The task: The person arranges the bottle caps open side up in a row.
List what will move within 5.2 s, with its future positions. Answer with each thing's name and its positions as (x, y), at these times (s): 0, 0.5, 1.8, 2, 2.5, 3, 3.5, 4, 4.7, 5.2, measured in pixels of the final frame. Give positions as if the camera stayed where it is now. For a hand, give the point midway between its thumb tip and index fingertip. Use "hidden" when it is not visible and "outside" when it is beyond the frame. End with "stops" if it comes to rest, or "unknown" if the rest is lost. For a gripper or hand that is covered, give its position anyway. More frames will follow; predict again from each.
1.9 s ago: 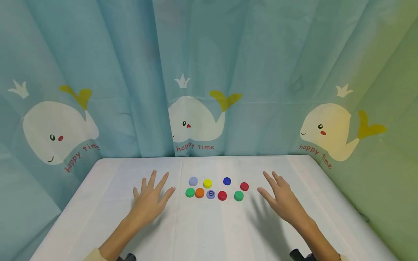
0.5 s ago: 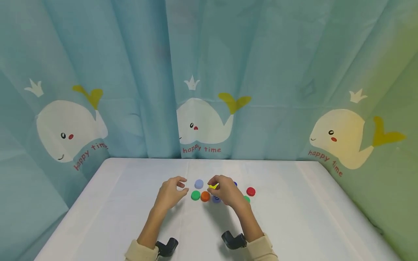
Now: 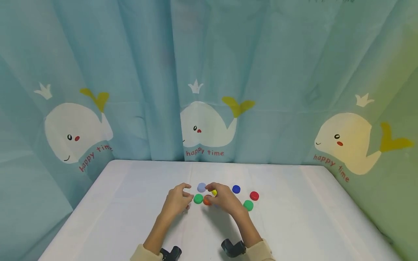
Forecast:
green bottle cap: (199, 199) (198, 199) (200, 195) (201, 194) (201, 192) (201, 194) (198, 193) (200, 197) (198, 206) (195, 216)
left hand: (192, 193) (193, 196) (195, 190) (197, 190) (196, 191) (200, 195) (197, 193) (197, 197) (198, 209) (195, 220)
right hand: (204, 195) (197, 202) (197, 195) (199, 194) (200, 192) (198, 196) (200, 195) (199, 199) (198, 209) (196, 220)

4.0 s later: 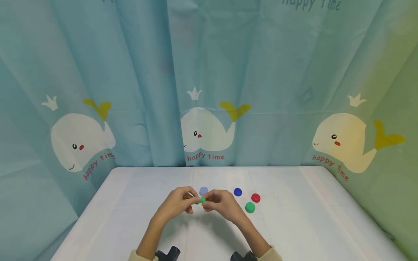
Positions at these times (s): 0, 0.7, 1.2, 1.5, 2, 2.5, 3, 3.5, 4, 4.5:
green bottle cap: (202, 200) (201, 210) (198, 220) (198, 224) (197, 230) (193, 233) stops
left hand: (199, 200) (201, 212) (198, 223) (196, 228) (195, 232) (191, 235) (191, 236) (188, 216) (197, 187) (197, 191)
right hand: (201, 203) (200, 212) (199, 224) (199, 228) (198, 233) (196, 237) (198, 236) (210, 215) (208, 192) (203, 192)

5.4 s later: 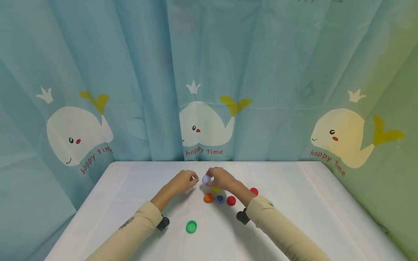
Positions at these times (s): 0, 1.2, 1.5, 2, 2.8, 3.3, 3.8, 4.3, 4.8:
plain lavender bottle cap: (206, 179) (211, 194) (211, 195) (213, 194) (213, 203) (212, 210) (209, 219) (208, 224) (208, 224)
left hand: (198, 182) (211, 194) (211, 196) (211, 195) (212, 205) (211, 212) (207, 220) (207, 225) (207, 226)
right hand: (206, 182) (210, 196) (212, 197) (214, 197) (213, 206) (212, 215) (209, 222) (209, 226) (210, 227)

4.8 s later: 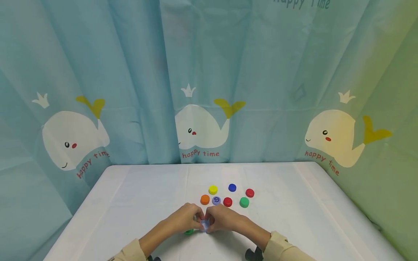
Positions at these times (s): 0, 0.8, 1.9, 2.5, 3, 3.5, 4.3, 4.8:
orange bottle cap: (205, 199) (205, 199) (205, 199) (205, 197) (207, 191) (210, 185) (217, 187) (218, 191)
left hand: (204, 227) (197, 207) (201, 202) (201, 200) (205, 192) (208, 187) (216, 188) (217, 193)
right hand: (206, 228) (214, 213) (207, 201) (205, 201) (207, 195) (211, 189) (218, 189) (217, 193)

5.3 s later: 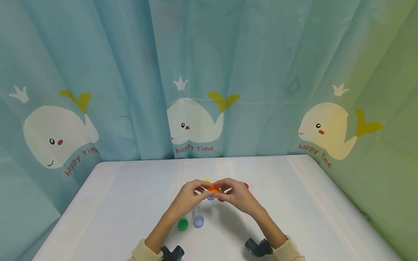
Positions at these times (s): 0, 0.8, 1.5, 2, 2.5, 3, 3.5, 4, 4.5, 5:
orange bottle cap: (214, 189) (213, 212) (213, 217) stops
left hand: (212, 191) (211, 217) (207, 225) (210, 222) (207, 208) (197, 194) (194, 186) (199, 184) (201, 186) (202, 187)
right hand: (213, 192) (215, 215) (214, 220) (214, 220) (219, 217) (228, 197) (220, 184) (210, 182) (207, 186) (208, 183)

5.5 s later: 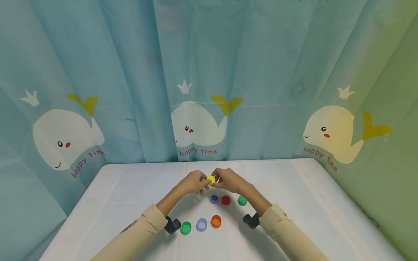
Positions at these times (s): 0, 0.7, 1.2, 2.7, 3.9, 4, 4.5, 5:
yellow bottle cap: (211, 180) (215, 186) (220, 192) (232, 217) (231, 222) stops
left hand: (209, 183) (213, 187) (218, 193) (226, 222) (227, 232) stops
right hand: (211, 183) (216, 189) (221, 195) (233, 220) (232, 226) stops

